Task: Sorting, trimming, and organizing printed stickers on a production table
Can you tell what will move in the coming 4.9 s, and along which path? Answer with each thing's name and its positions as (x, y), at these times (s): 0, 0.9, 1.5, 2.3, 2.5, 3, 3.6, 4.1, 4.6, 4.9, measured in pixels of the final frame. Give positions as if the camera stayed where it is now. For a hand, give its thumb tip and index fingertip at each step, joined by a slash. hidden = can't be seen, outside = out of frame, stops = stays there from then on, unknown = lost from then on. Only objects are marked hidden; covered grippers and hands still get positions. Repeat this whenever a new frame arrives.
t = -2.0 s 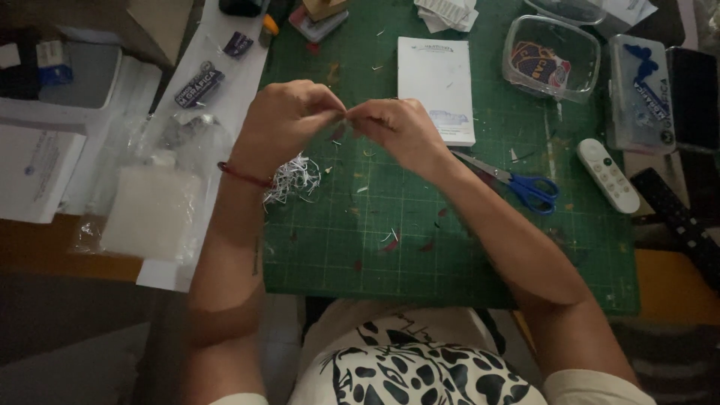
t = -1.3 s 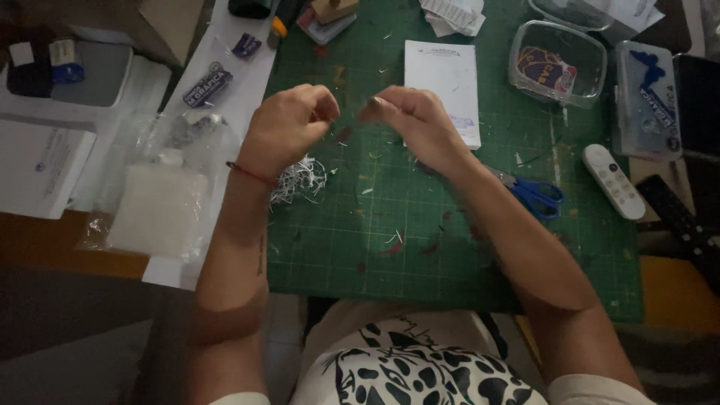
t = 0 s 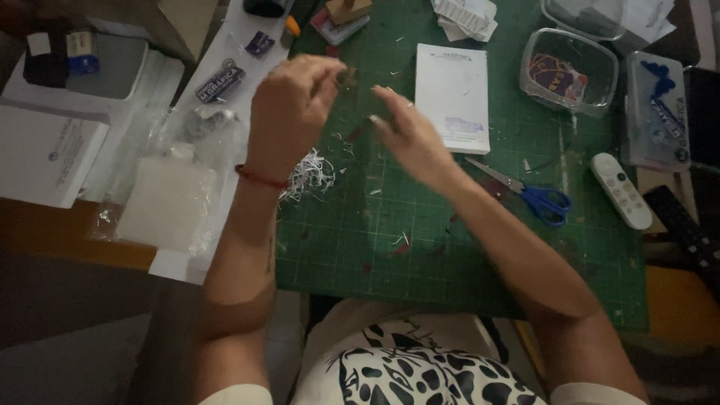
pile of white paper trimmings: (309, 175) (307, 160) (308, 176) (319, 178) (328, 174) (328, 174) (322, 167) stops
white printed notepad: (452, 98) (452, 98) (452, 98) (452, 98) (452, 98) (452, 98) (452, 98) (456, 87) (456, 80) (456, 80)
left hand: (338, 78)/(342, 69) (216, 203)/(227, 185) (292, 262)/(271, 229) (295, 251)/(293, 244) (303, 233)/(296, 208) (306, 233)/(285, 187) (310, 225)/(279, 176) (305, 224)/(282, 179) stops
right hand: (371, 122)/(374, 91) (286, 205)/(265, 178) (296, 165)/(275, 155) (314, 164)/(298, 155) (325, 139)/(318, 115) (411, 187)/(395, 144) (343, 202)/(355, 149) (450, 134)/(440, 111) (389, 191)/(416, 142) (338, 186)/(350, 134)

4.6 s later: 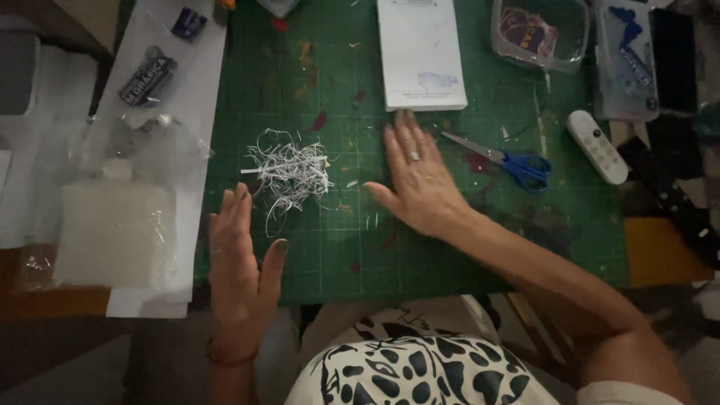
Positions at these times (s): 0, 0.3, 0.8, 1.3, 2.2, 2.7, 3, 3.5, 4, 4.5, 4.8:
pile of white paper trimmings: (292, 172) (291, 169) (280, 176) (317, 161) stops
clear plastic tub of stickers: (539, 30) (539, 30) (539, 30) (539, 30) (539, 30) (545, 19) (545, 21) (546, 20) (533, 21) (528, 21) (557, 4)
left hand: (281, 244)/(248, 196) (282, 241)/(249, 193) (281, 241)/(240, 191) (321, 209)/(322, 171) (438, 50)/(457, 28) (502, 47)/(515, 34) (511, 41)/(514, 36) (516, 41)/(514, 36) (488, 46)/(488, 41) (486, 52)/(487, 39) (499, 31)/outside
right hand: (366, 184)/(387, 126) (310, 189)/(314, 128) (288, 169)/(283, 119) outside outside (571, 66)/(573, 36) (572, 71)/(574, 44) (577, 69)/(576, 43) (579, 46)/(569, 69) (579, 43)/(556, 70) (606, 26)/(594, 47)

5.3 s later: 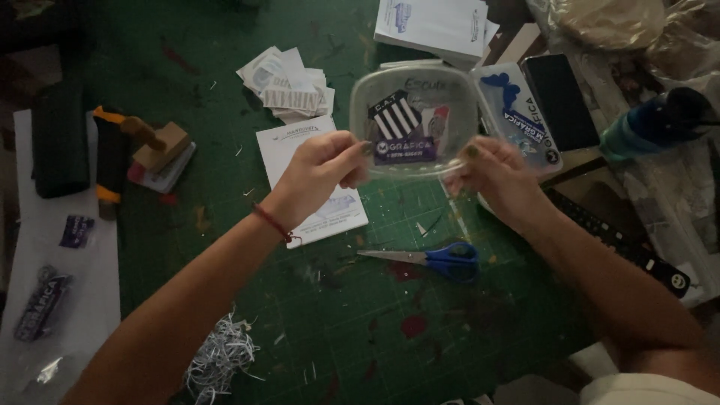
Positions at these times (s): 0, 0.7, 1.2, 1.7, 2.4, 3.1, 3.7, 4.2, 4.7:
clear plastic tub of stickers: (415, 124) (427, 190) (423, 195) (424, 224) (398, 263) (358, 119) (296, 107) (428, 146) (432, 121)
clear lid with striped and purple stickers: (415, 119) (427, 185) (422, 191) (424, 221) (396, 260) (352, 117) (283, 105) (425, 142) (429, 117)
left hand: (365, 147)/(368, 169) (376, 194)/(375, 205) (384, 184)/(378, 195) (390, 198)/(391, 211) (393, 203)/(371, 217) (340, 150)/(354, 170) (336, 151)/(363, 169) (256, 145)/(255, 148) (354, 225)/(360, 180)
right hand: (468, 147)/(461, 164) (456, 140)/(466, 163) (439, 136)/(442, 143) (431, 155)/(444, 172) (437, 186)/(465, 191) (437, 147)/(425, 177) (410, 120)/(404, 130) (470, 108)/(472, 126) (466, 93)/(487, 78)

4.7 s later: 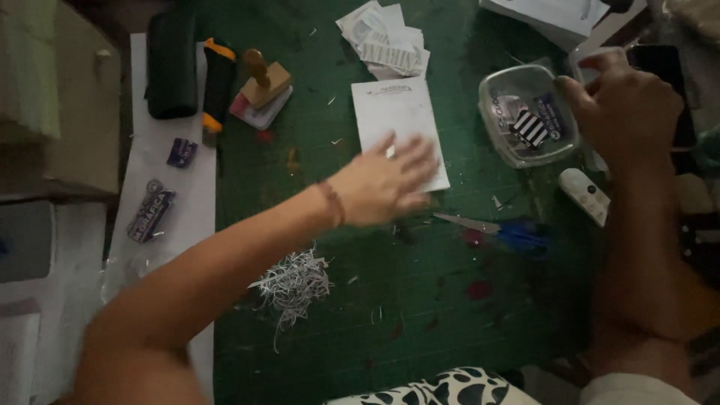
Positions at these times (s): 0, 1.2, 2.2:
left hand: (427, 198)/(437, 155) (397, 110)/(388, 68) (406, 114)/(397, 78)
right hand: (559, 80)/(584, 67) (379, 44)/(406, 36) (391, 54)/(389, 27)

